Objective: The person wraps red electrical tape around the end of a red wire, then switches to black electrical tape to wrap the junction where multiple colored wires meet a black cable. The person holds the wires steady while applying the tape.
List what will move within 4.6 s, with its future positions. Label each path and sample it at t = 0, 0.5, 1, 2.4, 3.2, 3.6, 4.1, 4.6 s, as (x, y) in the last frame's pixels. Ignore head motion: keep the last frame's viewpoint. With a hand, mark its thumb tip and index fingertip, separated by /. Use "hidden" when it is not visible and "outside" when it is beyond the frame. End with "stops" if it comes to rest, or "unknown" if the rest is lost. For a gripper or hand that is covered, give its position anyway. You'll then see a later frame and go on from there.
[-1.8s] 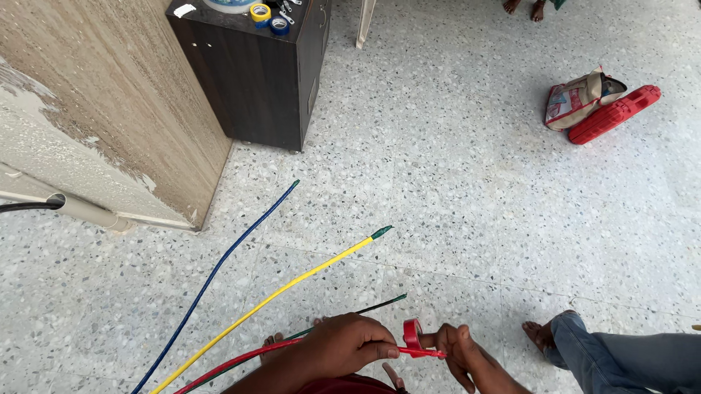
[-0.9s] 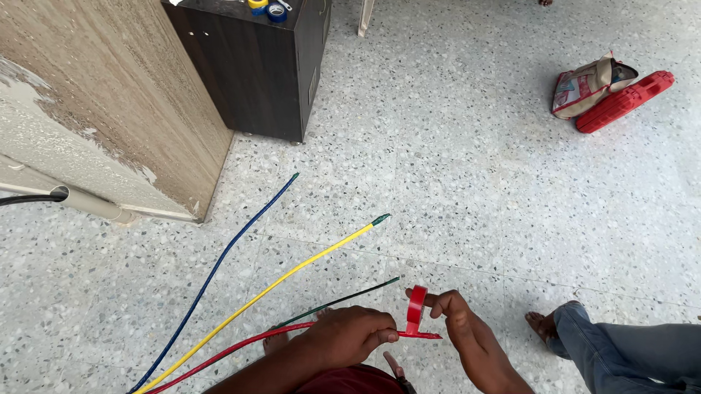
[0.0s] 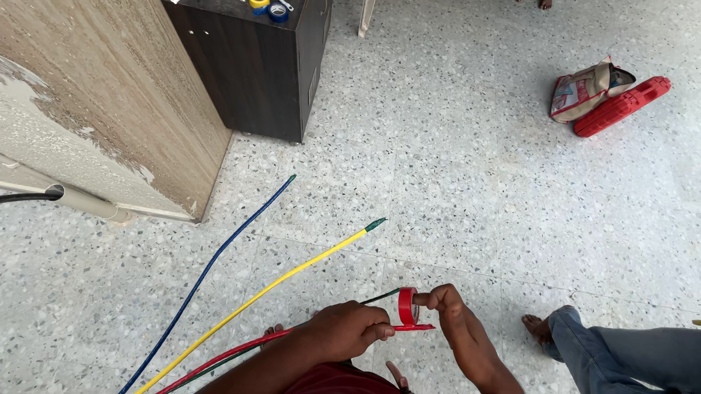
red electrical tape roll: (407, 306) (421, 316) (430, 318) hidden outside outside stops
black electrical tape roll: hidden outside outside outside outside (463, 67) (471, 98) (387, 258)
black cable with colored wires: (203, 368) (242, 353) (257, 340) (279, 243) (268, 270) (264, 282) (260, 299) (294, 268)
left hand: (390, 333)/(382, 334) (406, 322)/(398, 305) (404, 302)/(399, 301) (305, 178)/(313, 193) unknown
right hand: (472, 316)/(439, 326) (418, 318)/(427, 306) (409, 301)/(418, 302) (440, 235)/(445, 224) (397, 55)/(428, 25) (452, 63)/(463, 54) (451, 118)/(463, 105) (379, 281)/(380, 266)

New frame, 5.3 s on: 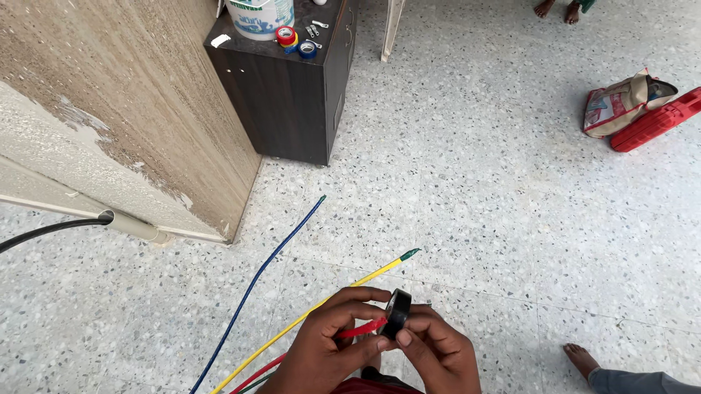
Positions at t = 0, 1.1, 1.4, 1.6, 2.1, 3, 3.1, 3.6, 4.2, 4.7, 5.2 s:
black electrical tape roll: (396, 313) (386, 339) (388, 338) (388, 332) (382, 326) (383, 326) (383, 326) (381, 325) (382, 329) (385, 340) (378, 335)
black cable with colored wires: (257, 375) outside outside outside outside outside outside outside outside stops
left hand: (382, 343)/(387, 321) (392, 368)/(394, 315) (389, 360)/(393, 313) (388, 354)/(393, 306) (387, 349)/(385, 300) (385, 348)/(387, 301) (385, 347)/(387, 301) (392, 349)/(384, 299) (396, 355)/(384, 302) (392, 366)/(389, 313) (395, 364)/(380, 309)
right hand: (403, 335)/(394, 328) (409, 354)/(390, 337) (412, 350)/(392, 333) (411, 342)/(393, 327) (410, 334)/(390, 321) (407, 329)/(392, 321) (407, 328)/(391, 320) (400, 342)/(397, 317) (407, 340)/(407, 327) (407, 349)/(414, 339) (408, 347)/(408, 331)

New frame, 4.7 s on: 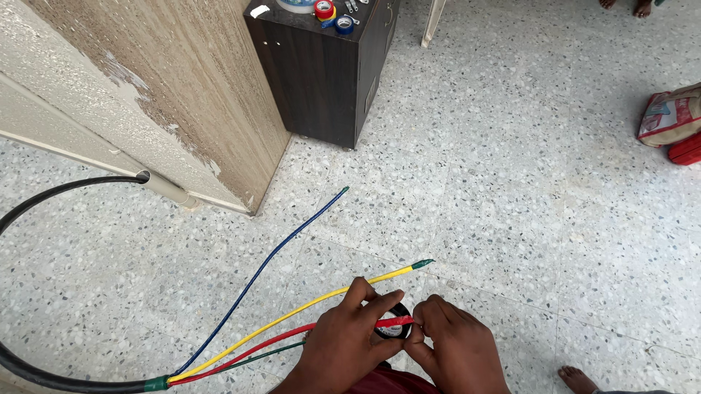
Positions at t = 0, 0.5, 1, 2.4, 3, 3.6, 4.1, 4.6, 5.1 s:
black electrical tape roll: (393, 322) (387, 317) (388, 321) (399, 332) (397, 333) (513, 298) (396, 297) (383, 285) (415, 302)
black cable with colored wires: (158, 383) (158, 382) (156, 384) (162, 377) (167, 380) (158, 378) (145, 371) (135, 370) (178, 350)
left hand: (399, 347)/(398, 295) (403, 345)/(389, 290) (396, 347)/(390, 295) (389, 331)/(398, 305) (393, 327)/(401, 324) (361, 287)/(371, 277) (344, 259)/(364, 262) (350, 239)/(365, 242) (406, 227)/(415, 205)
right hand: (414, 332)/(422, 322) (416, 329)/(416, 314) (409, 340)/(417, 329) (421, 343)/(428, 338) (413, 342)/(403, 306) (518, 307)/(525, 308) (408, 293)/(399, 298) (401, 288)/(382, 287) (436, 314)/(419, 301)

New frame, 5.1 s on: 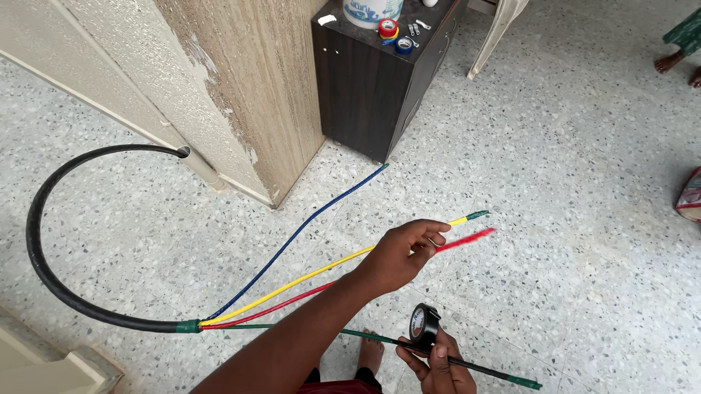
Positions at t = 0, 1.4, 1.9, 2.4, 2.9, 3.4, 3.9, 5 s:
black electrical tape roll: (424, 326) (539, 334) (499, 351) (352, 291) (322, 343) (320, 349) (322, 364) (257, 319)
black cable with colored wires: (189, 326) (288, 301) (271, 286) (267, 297) (232, 298) (222, 286) (218, 308) (203, 259)
left hand: (432, 250)/(445, 230) (310, 314)/(295, 264) (292, 295)/(292, 268) (276, 308)/(287, 281) (273, 279)/(285, 266) (274, 265)/(283, 256) (218, 323)/(238, 310) (196, 269)/(234, 237)
right hand: (443, 343)/(427, 326) (580, 341)/(535, 339) (531, 365)/(500, 355) (358, 299)/(353, 291) (319, 345)/(323, 341) (313, 353)/(319, 347) (312, 365)/(317, 361) (255, 325)/(263, 315)

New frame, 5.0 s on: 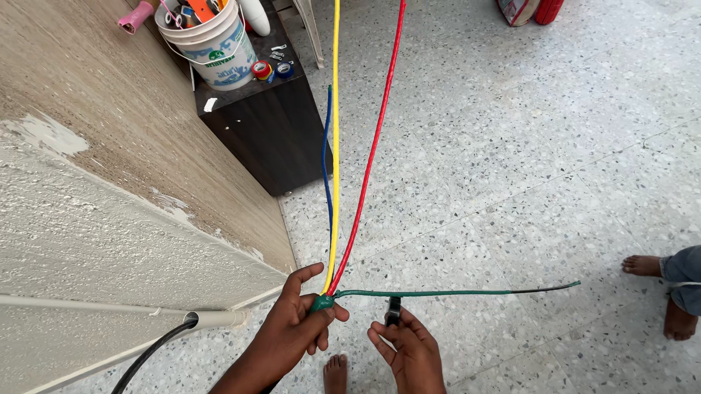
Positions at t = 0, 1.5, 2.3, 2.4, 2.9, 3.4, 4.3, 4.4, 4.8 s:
black electrical tape roll: (392, 315) (318, 290) (312, 280) (313, 280) (315, 279) (313, 279) (325, 295) (329, 284) (339, 271)
black cable with colored wires: (322, 303) (309, 267) (304, 269) (305, 269) (308, 266) (306, 264) (308, 276) (307, 282) (307, 286)
left hand: (330, 309)/(321, 269) (315, 301)/(308, 276) (315, 301)/(304, 276) (314, 299)/(304, 278) (316, 299)/(305, 277) (312, 292)/(299, 272) (308, 277)/(298, 243) (312, 279)/(299, 244) (327, 293)/(312, 254)
right hand: (397, 318)/(392, 310) (319, 302)/(312, 290) (314, 294)/(310, 283) (314, 294)/(309, 282) (315, 292)/(309, 281) (313, 292)/(307, 280) (339, 283)/(324, 293) (345, 273)/(327, 284) (356, 280)/(339, 267)

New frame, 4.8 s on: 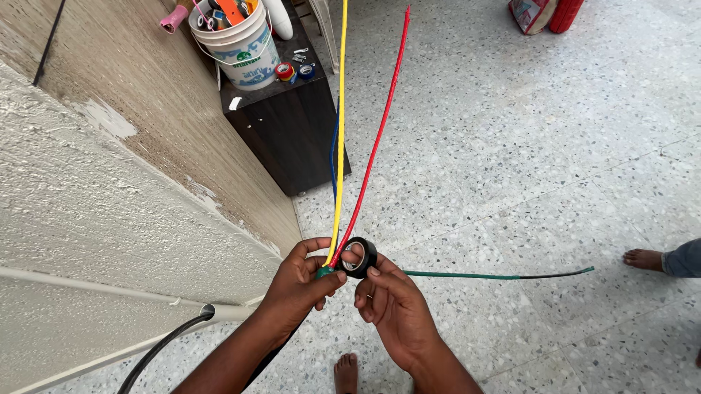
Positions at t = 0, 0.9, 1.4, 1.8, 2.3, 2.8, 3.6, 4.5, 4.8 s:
black electrical tape roll: (357, 257) (349, 258) (364, 261) (368, 270) (345, 302) (351, 330) (377, 299) (359, 339) (369, 341)
black cable with colored wires: (325, 273) (329, 279) (330, 278) (331, 286) (324, 301) (331, 299) (349, 319) (342, 328) (344, 323)
left hand: (344, 279)/(330, 244) (347, 273)/(340, 265) (347, 278)/(338, 268) (346, 286)/(337, 274) (338, 309)/(333, 278) (340, 308)/(338, 286) (370, 314)/(362, 306) (355, 310)/(348, 309) (362, 310)/(361, 322)
right hand: (373, 265)/(357, 254) (360, 299)/(349, 255) (357, 308)/(365, 266) (360, 321)/(369, 276) (354, 317)/(349, 306) (357, 328)/(354, 296) (382, 307)/(385, 296) (374, 349)/(357, 331) (386, 337)/(377, 319)

